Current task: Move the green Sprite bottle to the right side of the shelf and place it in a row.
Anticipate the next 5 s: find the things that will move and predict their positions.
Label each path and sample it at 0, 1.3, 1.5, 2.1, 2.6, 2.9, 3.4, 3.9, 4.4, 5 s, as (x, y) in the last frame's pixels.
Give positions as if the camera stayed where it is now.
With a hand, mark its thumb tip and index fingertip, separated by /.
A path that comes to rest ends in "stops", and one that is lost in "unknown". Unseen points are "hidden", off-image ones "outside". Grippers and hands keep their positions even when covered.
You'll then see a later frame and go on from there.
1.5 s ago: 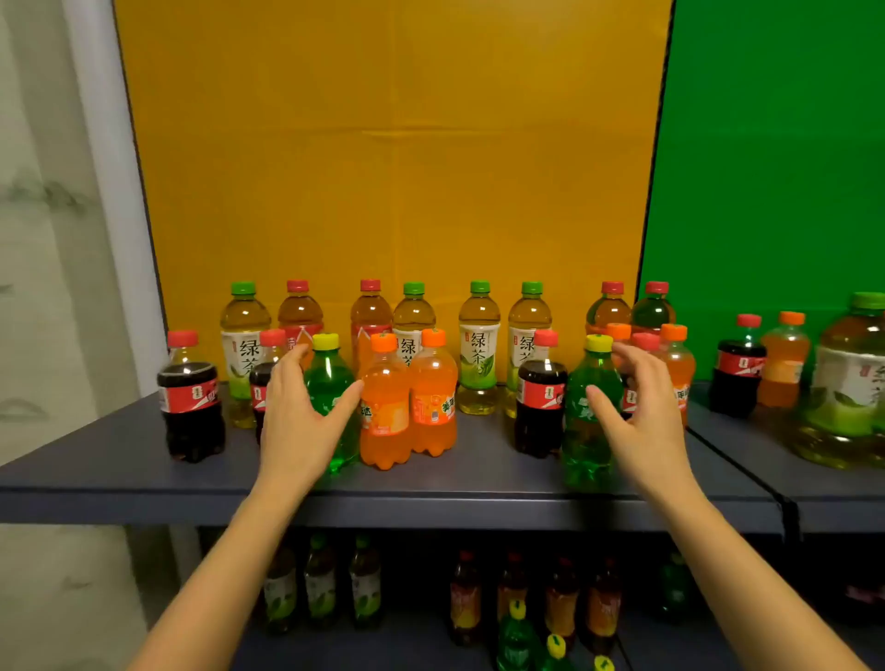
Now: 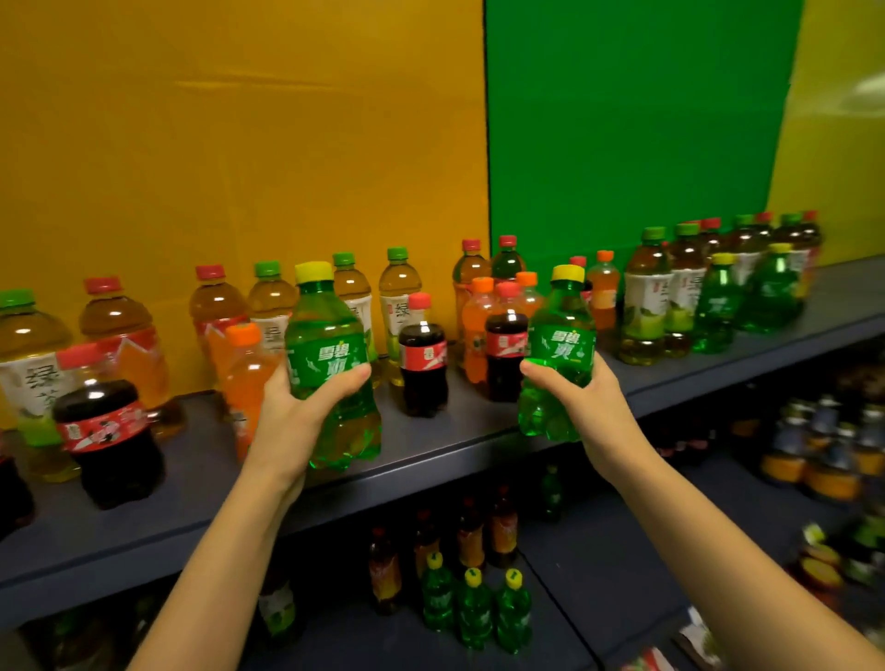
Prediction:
green Sprite bottle: (332, 371) outside outside (871, 259) (839, 259) (813, 263) (800, 262) stops
green Sprite bottle: (557, 356) outside outside outside (841, 255) (820, 263) stops
left hand: (368, 377)/(348, 341) outside outside outside/(866, 246) (875, 257)/(824, 249) (831, 270)/(808, 253) (820, 274)/(787, 255) (817, 271)/(784, 255) (868, 267)/(843, 279) (761, 312)/(732, 291)
right hand: (521, 366)/(540, 344) outside outside outside (839, 267)/(827, 247) (821, 274)/(808, 258) (816, 278)/(810, 259) (822, 270)/(818, 253) (863, 276)/(870, 266) (802, 300)/(793, 273)

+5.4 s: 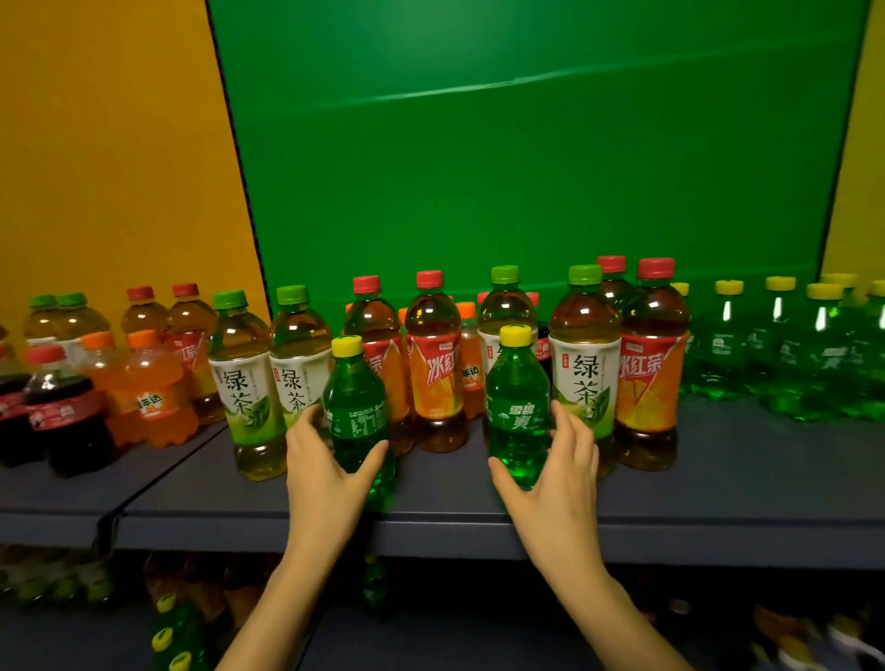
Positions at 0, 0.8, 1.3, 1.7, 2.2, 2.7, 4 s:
green Sprite bottle: (357, 419) (389, 430) (700, 389) (765, 377) (713, 376) (691, 370) (685, 363)
green Sprite bottle: (519, 412) (517, 425) (774, 378) (826, 371) (781, 375) (758, 365) (817, 353)
left hand: (386, 443)/(324, 399) (429, 460)/(390, 422) (785, 445)/(692, 382) (830, 406)/(756, 365) (762, 398)/(703, 363) (736, 401)/(671, 359) (746, 423)/(729, 397)
right hand: (491, 456)/(551, 393) (491, 465)/(533, 406) (765, 428)/(792, 357) (828, 410)/(835, 355) (779, 414)/(784, 368) (758, 399)/(780, 359) (777, 377)/(791, 331)

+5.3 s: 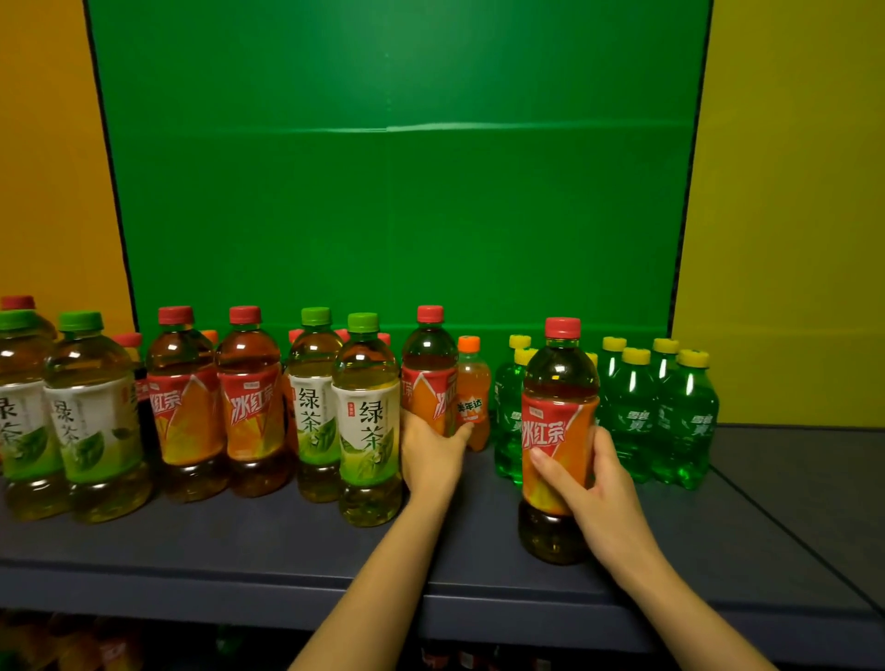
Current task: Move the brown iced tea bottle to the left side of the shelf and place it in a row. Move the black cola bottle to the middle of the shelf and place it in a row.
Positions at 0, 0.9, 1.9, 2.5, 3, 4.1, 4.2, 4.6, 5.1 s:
red-capped iced tea bottle: (559, 440) (605, 443) outside outside outside stops
red-capped iced tea bottle: (429, 392) (386, 451) outside outside outside outside outside outside outside
left hand: (475, 423)/(413, 397) (444, 476)/(374, 414) outside outside outside outside outside outside outside
right hand: (531, 460)/(544, 421) (547, 463)/(584, 410) outside outside outside outside outside outside outside

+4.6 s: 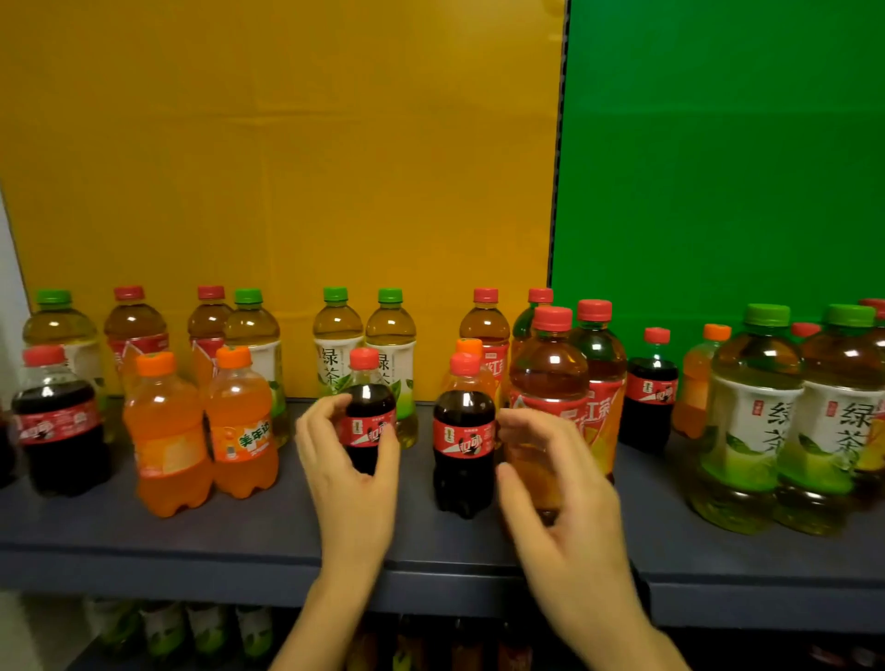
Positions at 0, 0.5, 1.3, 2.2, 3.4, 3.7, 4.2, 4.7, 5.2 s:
red-capped iced tea bottle: (877, 396) (877, 396) (877, 396) (877, 396) (877, 396) (877, 396) (877, 396) (876, 401) outside
small black cola bottle: (366, 422) (368, 426) (361, 476) outside outside outside stops
small black cola bottle: (465, 434) (465, 434) (443, 479) outside outside outside stops
left hand: (394, 421)/(357, 391) (405, 451)/(367, 406) (419, 509)/(385, 451) outside outside outside outside/(820, 311) outside/(805, 322) outside
right hand: (493, 464)/(488, 410) (422, 448)/(489, 384) (398, 516)/(445, 454) outside outside outside outside outside outside

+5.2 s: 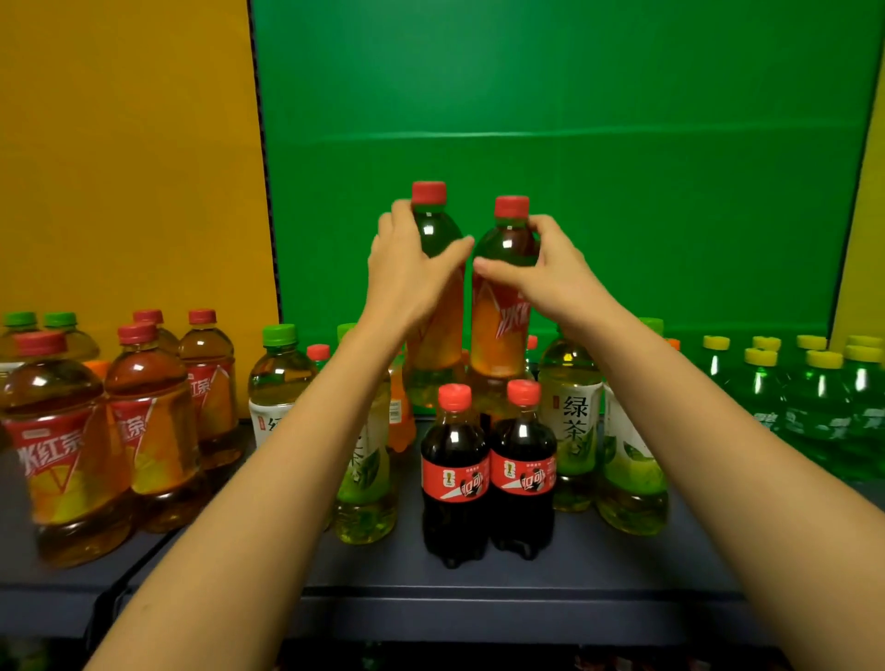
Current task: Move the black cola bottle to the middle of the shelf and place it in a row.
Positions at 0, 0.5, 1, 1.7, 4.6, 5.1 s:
red-capped iced tea bottle: (433, 297) (315, 185) outside outside outside outside
red-capped iced tea bottle: (503, 304) (496, 203) (216, 389) outside outside outside
left hand: (466, 234)/(423, 215) (316, 79)/(271, 71) outside outside (57, 430)/(55, 402) outside
right hand: (471, 261)/(504, 226) (458, 101)/(496, 89) (154, 262)/(231, 230) outside (60, 409)/(29, 381) unknown

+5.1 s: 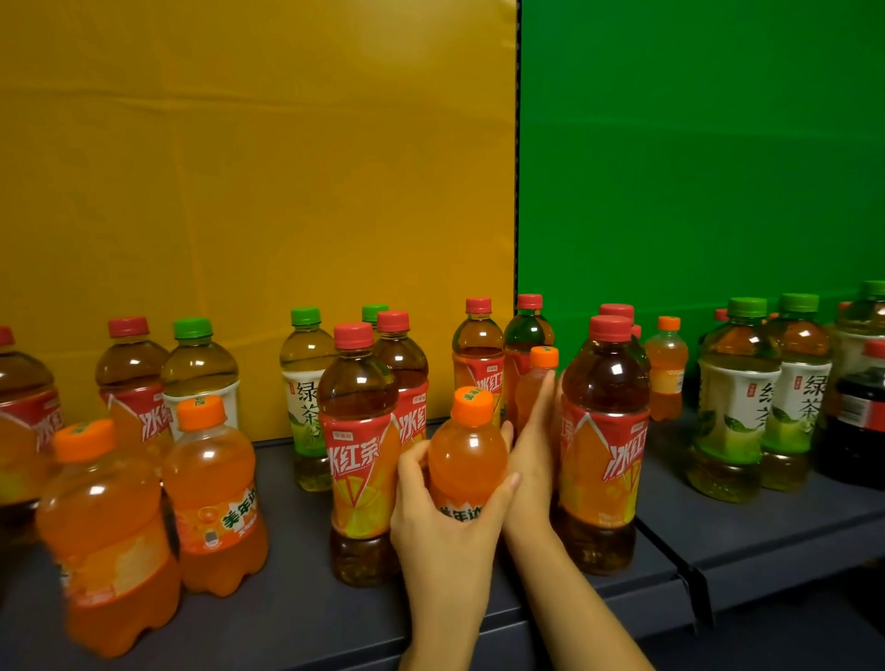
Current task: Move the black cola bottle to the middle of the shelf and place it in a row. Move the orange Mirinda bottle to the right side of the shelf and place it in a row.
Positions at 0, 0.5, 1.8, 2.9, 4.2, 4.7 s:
orange Mirinda bottle: (467, 477) (435, 529) outside outside outside outside
orange Mirinda bottle: (536, 404) (523, 413) outside outside outside outside
left hand: (531, 483)/(455, 436) (522, 567)/(432, 466) outside outside outside outside

